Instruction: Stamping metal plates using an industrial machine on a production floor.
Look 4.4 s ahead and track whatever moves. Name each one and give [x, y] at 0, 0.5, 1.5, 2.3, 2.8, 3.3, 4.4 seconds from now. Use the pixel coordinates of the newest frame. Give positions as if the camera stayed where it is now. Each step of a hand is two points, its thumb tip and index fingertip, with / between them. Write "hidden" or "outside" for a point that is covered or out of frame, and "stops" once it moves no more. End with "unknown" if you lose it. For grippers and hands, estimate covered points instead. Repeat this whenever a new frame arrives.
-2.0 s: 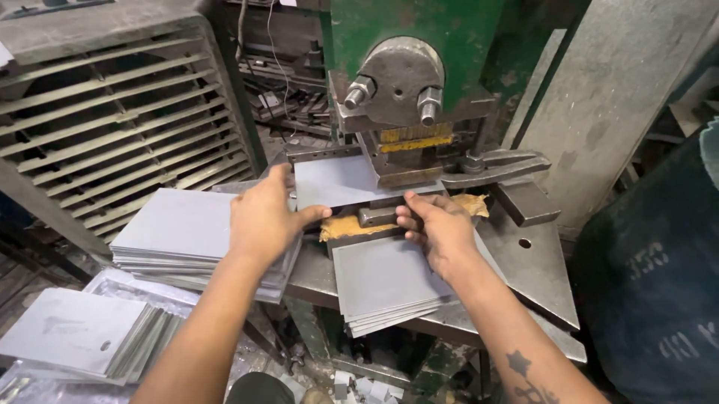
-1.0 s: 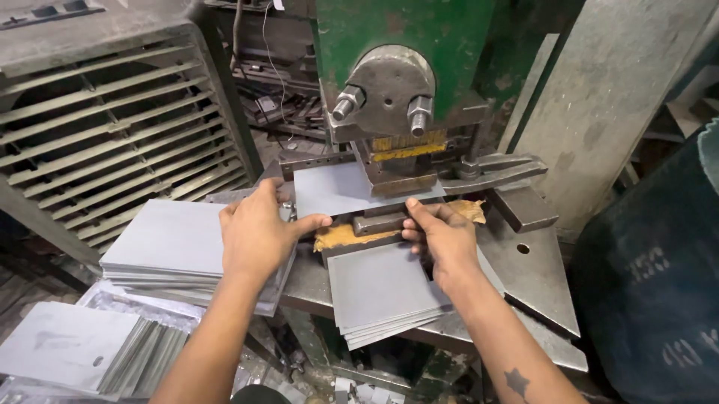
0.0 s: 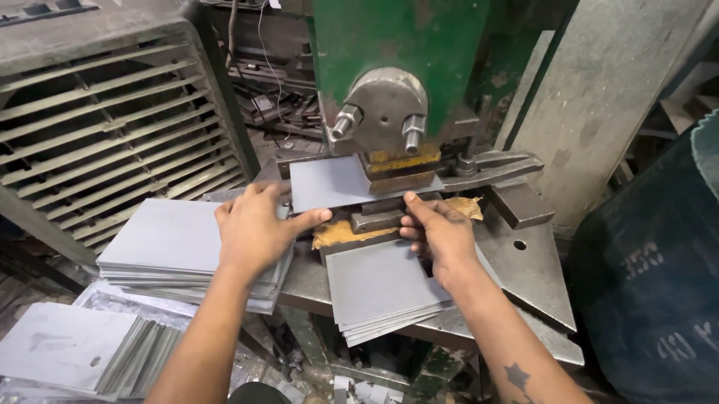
gray metal plate: [359, 183] [378, 212] [395, 280] stops
gray metal plate: [182, 235] [182, 235] [208, 237] [214, 243] [255, 256] [343, 222] [354, 189]
left hand: [327, 216]/[282, 188] [296, 178]/[289, 209] [251, 207]/[203, 199] [223, 227]/[195, 202] [278, 251]/[252, 226] [295, 252]/[255, 218] [318, 227]/[276, 202]
right hand: [410, 195]/[415, 210] [432, 211]/[427, 212] [340, 304]/[331, 296] [295, 304]/[282, 318] [335, 258]/[323, 261] [428, 213]/[421, 214] [422, 196]/[419, 200]

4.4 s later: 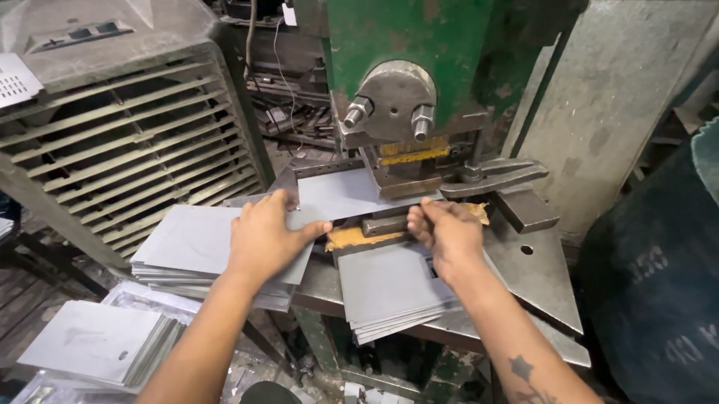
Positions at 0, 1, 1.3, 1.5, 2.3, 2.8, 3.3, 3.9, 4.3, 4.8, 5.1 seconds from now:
gray metal plate: [365, 193] [369, 191] [368, 189] [368, 190] [379, 202] [416, 271] [399, 275] stops
gray metal plate: [213, 241] [213, 241] [213, 241] [213, 241] [213, 241] [213, 241] [276, 253] [369, 218] [368, 198] stops
gray metal plate: hidden hidden hidden hidden hidden hidden [186, 239] [218, 252] [184, 245] [190, 247] [190, 247]
left hand: [330, 230]/[292, 206] [338, 219]/[301, 195] [339, 219]/[300, 193] [340, 219]/[301, 195] [313, 182]/[297, 184] [292, 176]/[292, 186] [278, 198]/[253, 190] [317, 221]/[282, 198] [282, 214]/[251, 192] [322, 226]/[277, 183] [326, 227]/[276, 190]
right hand: [429, 202]/[427, 206] [428, 205]/[428, 214] [428, 204]/[429, 214] [430, 204]/[431, 214] [421, 198]/[417, 208] [456, 285]/[451, 299] [363, 299]/[356, 295] [429, 220]/[426, 223] [418, 212]/[420, 216] [414, 206]/[415, 214] [415, 206]/[416, 213]

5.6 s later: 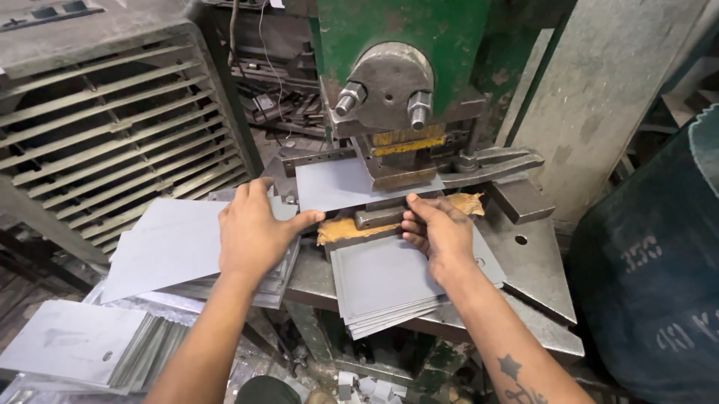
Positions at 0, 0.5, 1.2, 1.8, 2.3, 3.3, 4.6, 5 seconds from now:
gray metal plate: [363, 184] [364, 185] [363, 184] [404, 237] [406, 274] stops
gray metal plate: [178, 244] [178, 244] [178, 244] [178, 244] [185, 243] [361, 185] [368, 183] [368, 182]
left hand: [321, 217]/[268, 185] [321, 217]/[272, 186] [327, 222]/[292, 198] [297, 185]/[284, 191] [235, 188]/[206, 183] [326, 221]/[266, 173] [324, 214]/[260, 178] [322, 213]/[266, 179]
right hand: [414, 197]/[416, 206] [412, 198]/[415, 205] [412, 199]/[412, 203] [438, 261]/[432, 265] [417, 298]/[409, 310] [403, 200]/[402, 203] [408, 196]/[409, 206] [409, 196]/[410, 205]

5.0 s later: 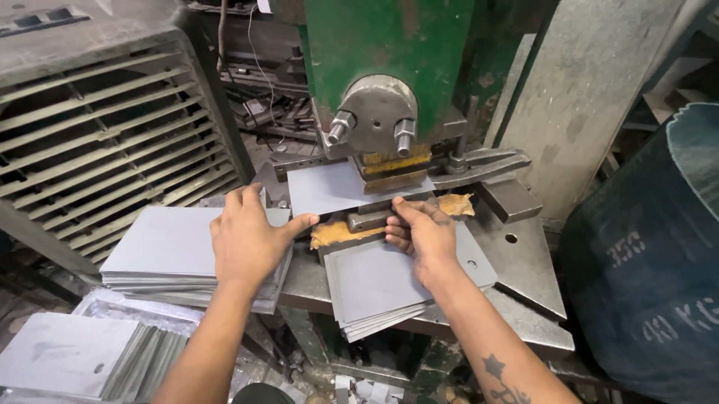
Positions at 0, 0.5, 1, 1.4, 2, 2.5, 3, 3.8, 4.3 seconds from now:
gray metal plate: [356, 189] [355, 190] [398, 238] [404, 272] [395, 277] stops
gray metal plate: [180, 241] [180, 241] [180, 241] [180, 241] [290, 254] [350, 197] [351, 186] stops
left hand: [313, 218]/[255, 185] [316, 220]/[285, 201] [294, 195]/[276, 208] [209, 179]/[191, 174] [298, 204]/[257, 198] [322, 246]/[270, 196] [315, 217]/[278, 189] [315, 218]/[265, 198] [316, 218]/[272, 199]
right hand: [400, 199]/[401, 208] [403, 197]/[400, 205] [435, 257]/[433, 263] [438, 283]/[432, 306] [377, 268]/[381, 270] [441, 201]/[440, 202] [402, 193]/[405, 206] stops

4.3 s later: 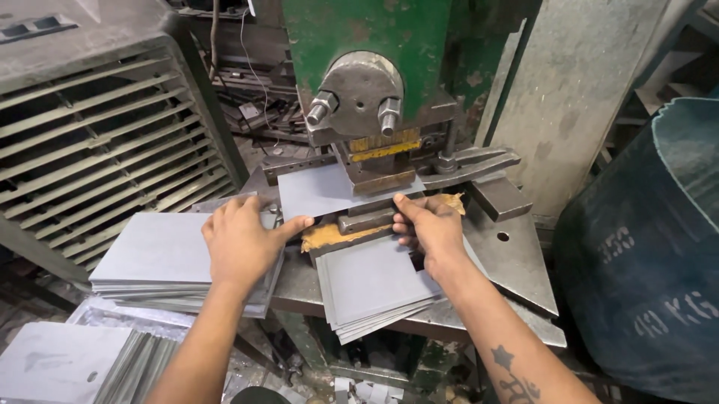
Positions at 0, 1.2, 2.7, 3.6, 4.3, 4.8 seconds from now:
gray metal plate: [346, 189] [362, 215] [383, 277] stops
gray metal plate: [172, 248] [172, 248] [344, 218] [340, 192] stops
left hand: [309, 224]/[265, 206] [270, 188]/[260, 216] [303, 219]/[257, 195] [310, 227]/[247, 189] [309, 225]/[254, 199] [310, 225]/[259, 205]
right hand: [398, 196]/[404, 209] [405, 215]/[408, 218] [405, 215]/[402, 220] [387, 201]/[394, 213] stops

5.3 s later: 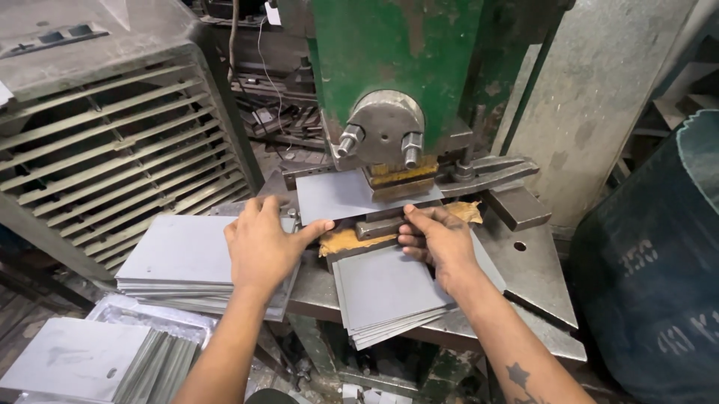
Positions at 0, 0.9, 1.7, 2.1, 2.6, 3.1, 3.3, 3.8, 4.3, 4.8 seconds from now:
gray metal plate: [364, 195] [411, 269] [402, 289] stops
gray metal plate: [194, 249] [194, 249] [308, 264] [370, 225] [357, 199] [358, 196] stops
left hand: [330, 225]/[282, 207] [291, 193]/[280, 208] [343, 231]/[282, 197] [344, 239]/[288, 207] [327, 229]/[284, 200] stops
right hand: [409, 208]/[413, 220] [457, 281]/[450, 286] [364, 300]/[355, 303] [422, 231]/[419, 231] [409, 204]/[407, 213] [411, 203]/[413, 217] stops

